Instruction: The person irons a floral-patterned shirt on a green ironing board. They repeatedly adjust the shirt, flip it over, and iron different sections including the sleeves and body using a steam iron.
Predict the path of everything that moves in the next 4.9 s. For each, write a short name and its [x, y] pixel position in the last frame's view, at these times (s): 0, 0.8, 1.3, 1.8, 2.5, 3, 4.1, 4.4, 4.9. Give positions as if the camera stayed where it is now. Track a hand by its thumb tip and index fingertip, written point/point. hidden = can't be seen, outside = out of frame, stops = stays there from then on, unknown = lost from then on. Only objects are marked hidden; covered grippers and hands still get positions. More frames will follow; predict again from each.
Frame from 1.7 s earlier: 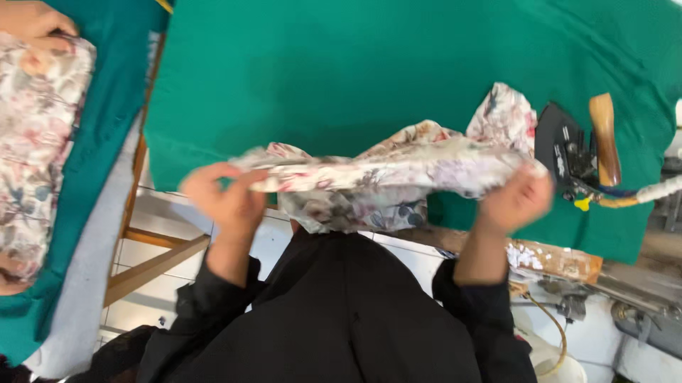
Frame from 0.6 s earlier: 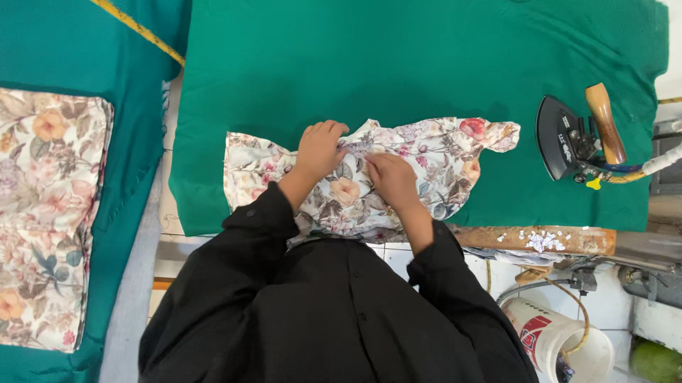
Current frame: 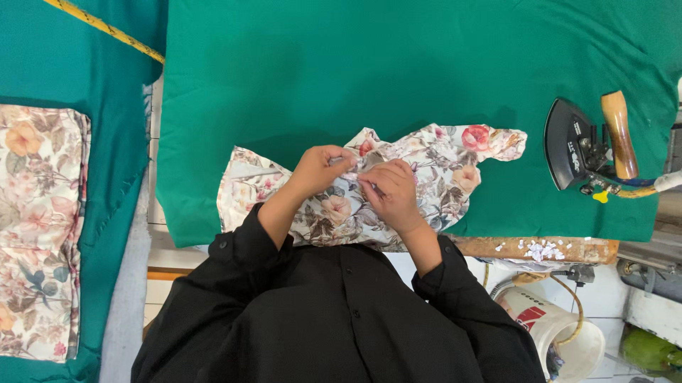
floral long-sleeved shirt: [357, 191] [356, 200] [362, 202] [355, 212] [342, 192] [339, 195] [352, 196] [350, 194] [345, 195]
left hand: [352, 161]/[352, 161] [349, 210]/[354, 205] [311, 231]/[311, 200] [234, 221]/[206, 207] [350, 166]/[354, 151] [351, 167]/[351, 169] [360, 203]/[362, 193] [361, 204]/[365, 197] [356, 212]/[359, 206]
right hand: [361, 181]/[362, 175] [363, 214]/[359, 196] [409, 155]/[417, 142] [504, 201]/[503, 190] [366, 178]/[365, 171] [365, 176]/[366, 173] [370, 211]/[374, 210] [368, 215]/[372, 212] [366, 217]/[366, 214]

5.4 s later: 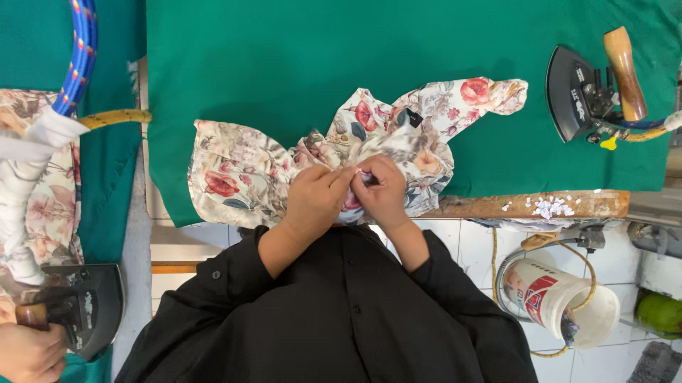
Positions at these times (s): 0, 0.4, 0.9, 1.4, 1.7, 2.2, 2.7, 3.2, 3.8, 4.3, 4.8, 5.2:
floral long-sleeved shirt: [341, 160] [348, 167] [356, 169] [351, 164] [343, 157] [342, 150] [331, 155] [313, 158] [304, 157] [342, 152] [360, 161] [294, 130]
left hand: [346, 184]/[353, 168] [337, 207]/[337, 204] [369, 145]/[355, 129] [342, 188]/[349, 180] [337, 167]/[339, 173] [349, 171]/[351, 166] [345, 171]/[341, 162] [340, 173]/[339, 161] [319, 167]/[317, 155] [334, 211]/[341, 199] [317, 123]/[318, 114] [229, 118]/[211, 107]
right hand: [355, 173]/[359, 172] [421, 164]/[427, 153] [431, 178]/[435, 170] [363, 192]/[361, 182] [368, 187]/[366, 186] [374, 178]/[372, 174] [363, 181]/[361, 178] [355, 173]/[350, 170] [333, 154]/[322, 149] [418, 127]/[430, 115] [443, 144]/[445, 138] [399, 145]/[394, 136]

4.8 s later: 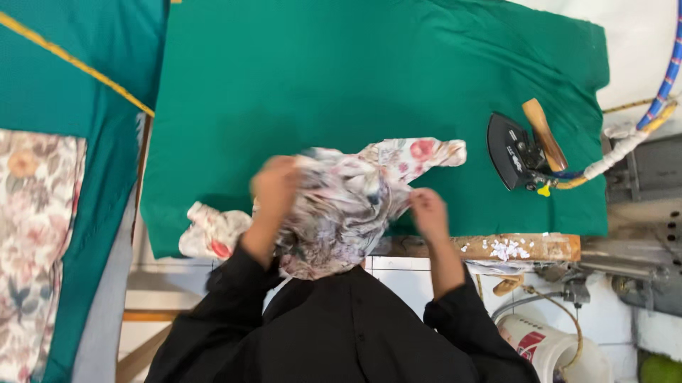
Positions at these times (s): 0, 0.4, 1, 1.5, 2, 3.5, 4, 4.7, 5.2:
floral long-sleeved shirt: [336, 207] [278, 179] [285, 150] [306, 193] [308, 165] [287, 190] [288, 47] [341, 113] [277, 154]
left hand: [298, 174]/[299, 166] [224, 168]/[209, 158] [187, 122]/[197, 124] [279, 168]/[275, 162] [193, 105]/[202, 102] [107, 253]/[82, 233] unknown
right hand: [409, 195]/[411, 191] [370, 195]/[367, 187] [411, 127]/[401, 123] [383, 197]/[391, 184] [449, 128]/[443, 130] [385, 84]/[379, 75] outside outside [410, 98]/[415, 61]

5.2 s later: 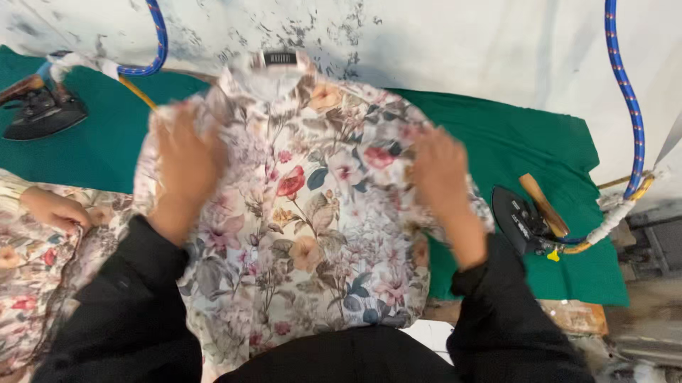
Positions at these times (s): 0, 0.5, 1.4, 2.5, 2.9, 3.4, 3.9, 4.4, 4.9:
floral long-sleeved shirt: [304, 213] [307, 255] [315, 257] [240, 219] [265, 240] [269, 244] [254, 237] stops
left hand: [213, 150]/[205, 131] [277, 256]/[277, 251] [288, 191]/[289, 195] unknown
right hand: [420, 170]/[422, 141] [481, 301]/[488, 297] [512, 288]/[503, 284] [596, 254]/[569, 261] [485, 269]/[479, 271] [490, 270]/[483, 267] [505, 275]/[503, 280] [452, 264]/[477, 245] [489, 256]/[489, 261]

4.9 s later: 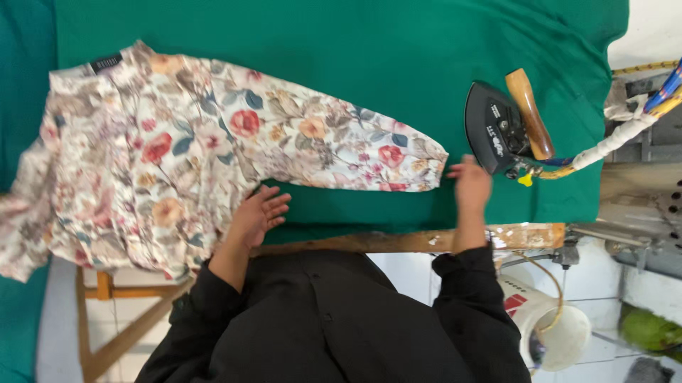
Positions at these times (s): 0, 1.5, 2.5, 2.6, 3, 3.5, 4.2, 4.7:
floral long-sleeved shirt: [155, 165] [136, 164] [144, 163] [146, 164] [130, 172] [125, 173] [126, 172] [128, 156]
black steam iron with wooden handle: [503, 126] [477, 106] [186, 152] [207, 179] [333, 120] [388, 189] [447, 161] [523, 100]
left hand: [260, 186]/[273, 185] [203, 193]/[186, 183] [195, 165]/[163, 147] [191, 162]/[159, 145] [208, 216]/[196, 204] [268, 138]/[237, 105] [261, 134]/[229, 111] [173, 204]/[155, 189]
right hand: [456, 153]/[456, 158] [496, 92]/[503, 88] [277, 133]/[268, 115] [287, 159]/[276, 143] [374, 93]/[378, 69] [415, 175]/[407, 165] [461, 153]/[452, 133] [401, 141]/[411, 128]

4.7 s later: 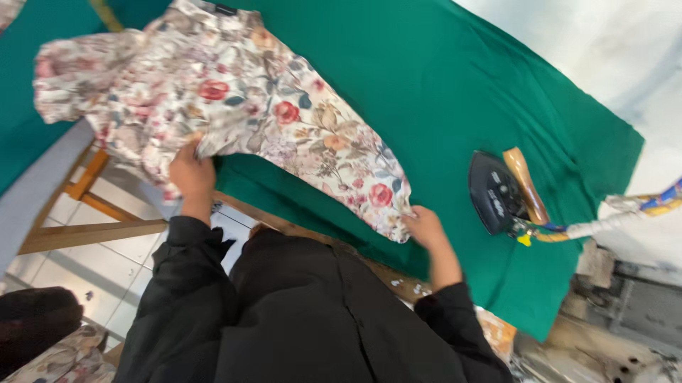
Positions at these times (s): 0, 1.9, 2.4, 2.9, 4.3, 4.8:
floral long-sleeved shirt: [202, 101] [386, 172] [321, 27] [323, 53] [299, 79] [301, 83]
right hand: [413, 204]/[425, 198] outside [437, 247]/[440, 222] [448, 224]/[457, 230] [456, 279]/[447, 280] [502, 285]/[501, 284]

